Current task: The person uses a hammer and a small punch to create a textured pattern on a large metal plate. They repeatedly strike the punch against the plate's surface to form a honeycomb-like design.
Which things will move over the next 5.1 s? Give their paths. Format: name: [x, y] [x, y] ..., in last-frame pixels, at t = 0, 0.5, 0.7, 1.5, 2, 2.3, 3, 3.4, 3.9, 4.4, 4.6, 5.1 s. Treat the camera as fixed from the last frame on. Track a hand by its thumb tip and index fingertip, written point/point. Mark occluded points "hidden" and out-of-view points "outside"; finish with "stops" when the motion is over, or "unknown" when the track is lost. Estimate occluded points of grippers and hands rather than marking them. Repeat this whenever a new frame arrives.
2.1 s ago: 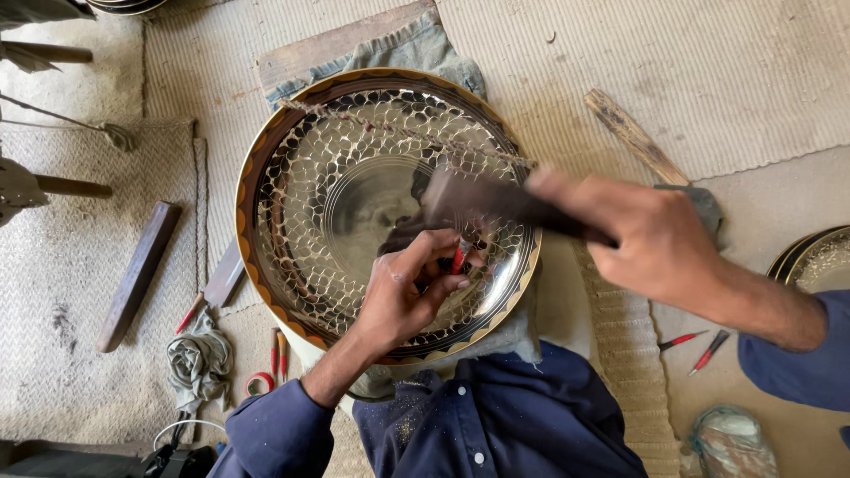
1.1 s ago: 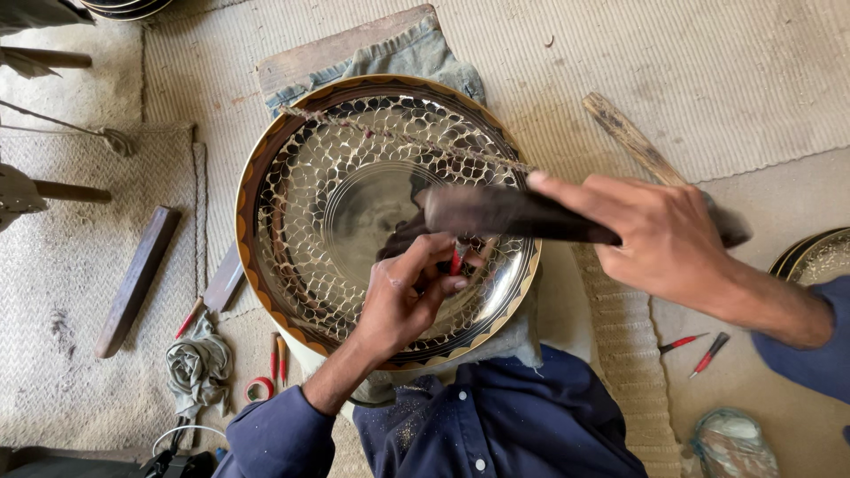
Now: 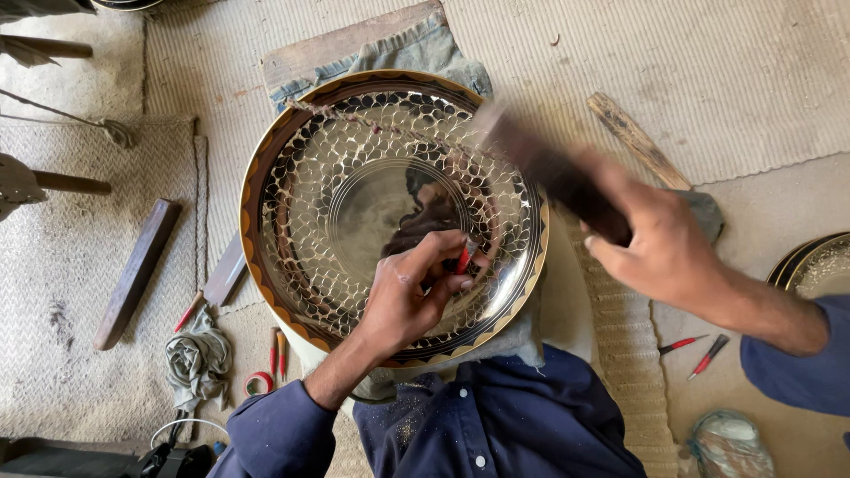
dark wooden mallet stick: [560, 177] [558, 207] [574, 184] [561, 179] [563, 168] [568, 176] [561, 203] [580, 223] [575, 227] [567, 231] [602, 227] [723, 179]
right hand: [585, 234]/[562, 165] [593, 236]/[567, 174] [599, 225]/[600, 149] [594, 220]/[563, 163] [585, 230]/[560, 171] [588, 233]/[567, 170] [591, 217]/[555, 170] [585, 226]/[561, 162] [590, 236]/[559, 184] [595, 240]/[558, 197] [568, 268]/[598, 216] [617, 260]/[693, 181]

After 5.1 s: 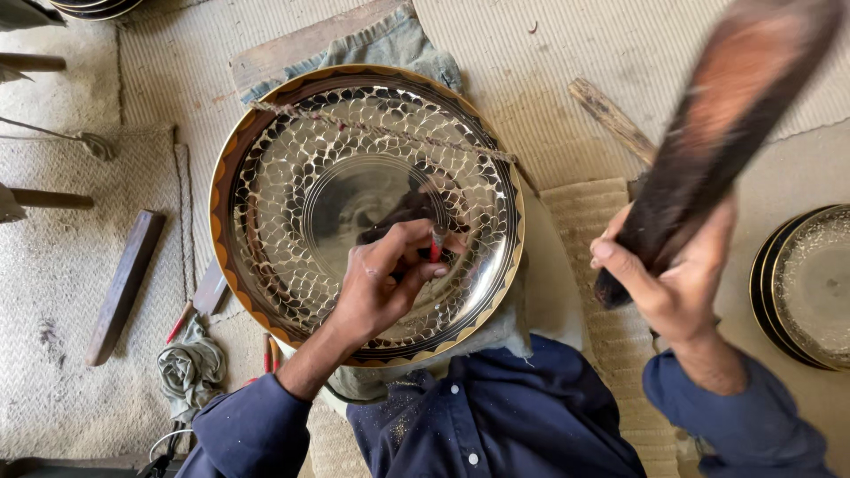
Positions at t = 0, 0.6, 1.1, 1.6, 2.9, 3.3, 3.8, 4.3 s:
dark wooden mallet stick: [697, 159] [542, 153] [542, 190] [573, 167] [569, 237] [573, 234] [572, 189] [572, 79]
red-taped metal punch: [436, 250] [437, 246] [437, 257] [439, 258] [440, 264] [420, 233] [414, 229] [417, 227]
left hand: [439, 266]/[434, 233] [438, 264]/[429, 225] [436, 276]/[432, 239] [436, 275]/[438, 241] [432, 279]/[446, 242] [429, 253]/[424, 221] [433, 241]/[406, 210] [431, 239]/[410, 211]
right hand: [597, 247]/[667, 163] [569, 233]/[560, 161] [562, 244]/[580, 162] [568, 244]/[561, 181] [596, 244]/[564, 187] [564, 263]/[576, 209] [547, 254]/[580, 189] [557, 197]/[595, 84]

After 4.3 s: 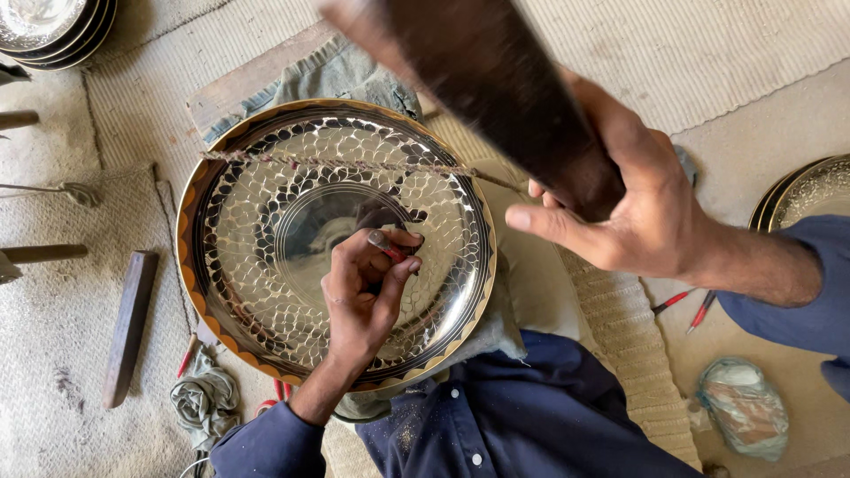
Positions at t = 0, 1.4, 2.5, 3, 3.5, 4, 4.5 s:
dark wooden mallet stick: [511, 100] [511, 193] [495, 196] [539, 211] [489, 181] [500, 207] [502, 211]
red-taped metal punch: [392, 251] [397, 253] [402, 258] [402, 264] stops
left hand: [408, 260]/[382, 237] [410, 265]/[392, 239] [414, 271]/[398, 244] [414, 273]/[398, 240] [411, 275]/[396, 249] stops
right hand: [518, 214]/[529, 107] [545, 193]/[484, 156] [561, 208]/[492, 172] [565, 210]/[501, 167] [543, 203]/[496, 156] [519, 211]/[457, 167] [515, 210]/[460, 160]

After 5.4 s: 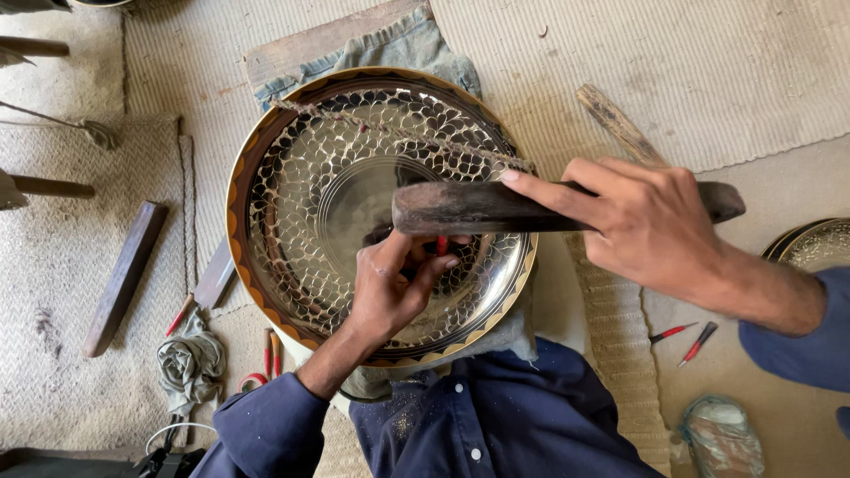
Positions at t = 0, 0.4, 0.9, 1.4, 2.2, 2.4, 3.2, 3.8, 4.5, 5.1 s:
dark wooden mallet stick: [558, 207] [528, 164] [548, 197] [548, 203] [542, 177] [541, 193] [604, 215] [567, 214] [562, 207] [572, 203]
red-taped metal punch: [442, 244] [442, 239] [441, 242] [443, 241] [442, 243] [444, 243] [471, 277] stops
left hand: [450, 256]/[441, 222] [449, 258]/[441, 223] [448, 255]/[438, 225] [451, 258]/[439, 233] [440, 256]/[444, 225] [444, 260]/[447, 229] [474, 299]/[471, 249] stops
right hand: [567, 210]/[541, 148] [574, 200]/[532, 149] [561, 204]/[532, 148] [562, 203]/[529, 154] [579, 209]/[544, 160] [586, 209]/[541, 175] [588, 280]/[622, 218] [606, 272]/[575, 206] [605, 273]/[573, 196] [602, 268]/[578, 191]

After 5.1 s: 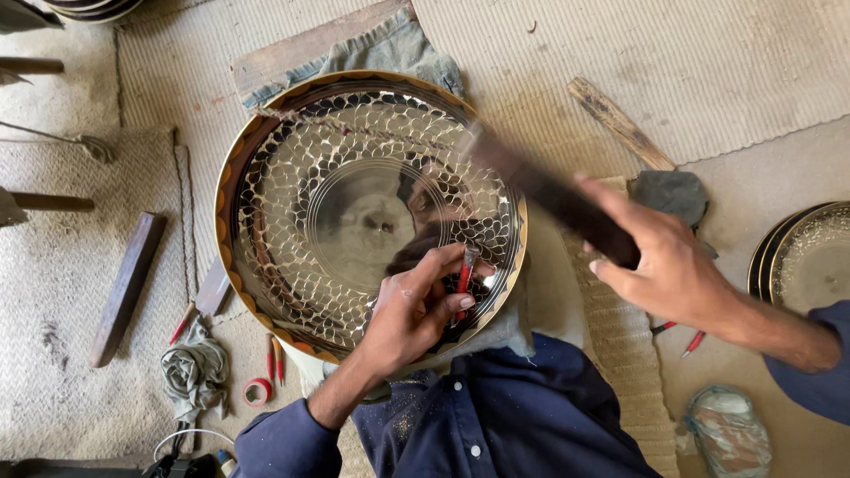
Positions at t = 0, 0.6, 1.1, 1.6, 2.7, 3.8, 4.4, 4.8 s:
dark wooden mallet stick: [560, 199] [563, 203] [575, 208] [575, 199] [570, 181] [588, 233] [573, 227] [569, 206]
right hand: [594, 263]/[565, 188] [577, 264]/[588, 184] [599, 260]/[592, 187] [605, 253]/[613, 167] [598, 252]/[571, 172] [604, 244]/[575, 175] [605, 254]/[566, 180] [603, 250]/[583, 177]

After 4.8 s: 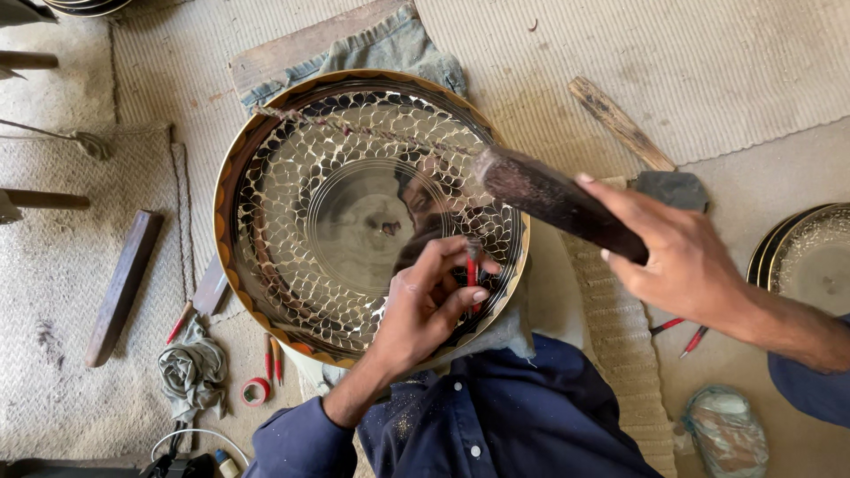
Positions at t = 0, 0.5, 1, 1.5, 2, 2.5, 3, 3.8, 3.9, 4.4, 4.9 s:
dark wooden mallet stick: [571, 207] [591, 177] [571, 212] [568, 182] [588, 235] [599, 239] [596, 232] [594, 162] [591, 240] [634, 234] [706, 275]
red-taped metal punch: [473, 272] [476, 275] [470, 269] [475, 268] [475, 274] [476, 277] [477, 276] [479, 271] [475, 274] [355, 205] [367, 255]
left hand: [477, 292]/[468, 246] [479, 294]/[474, 248] [481, 287]/[465, 243] [483, 289]/[472, 243] [482, 291]/[471, 242] [480, 290]/[472, 243] [482, 292]/[475, 251] [480, 288]/[475, 245] [477, 286]/[473, 247] [358, 232]/[332, 167] [383, 268]/[348, 213]
right hand: [605, 251]/[586, 178] [604, 259]/[585, 179] [607, 245]/[583, 178] [605, 255]/[570, 175] [608, 248]/[577, 168] [608, 241]/[607, 142] [609, 241]/[585, 161] [612, 246]/[586, 174] [608, 253]/[579, 181] [578, 300]/[625, 234] [584, 299]/[637, 250]

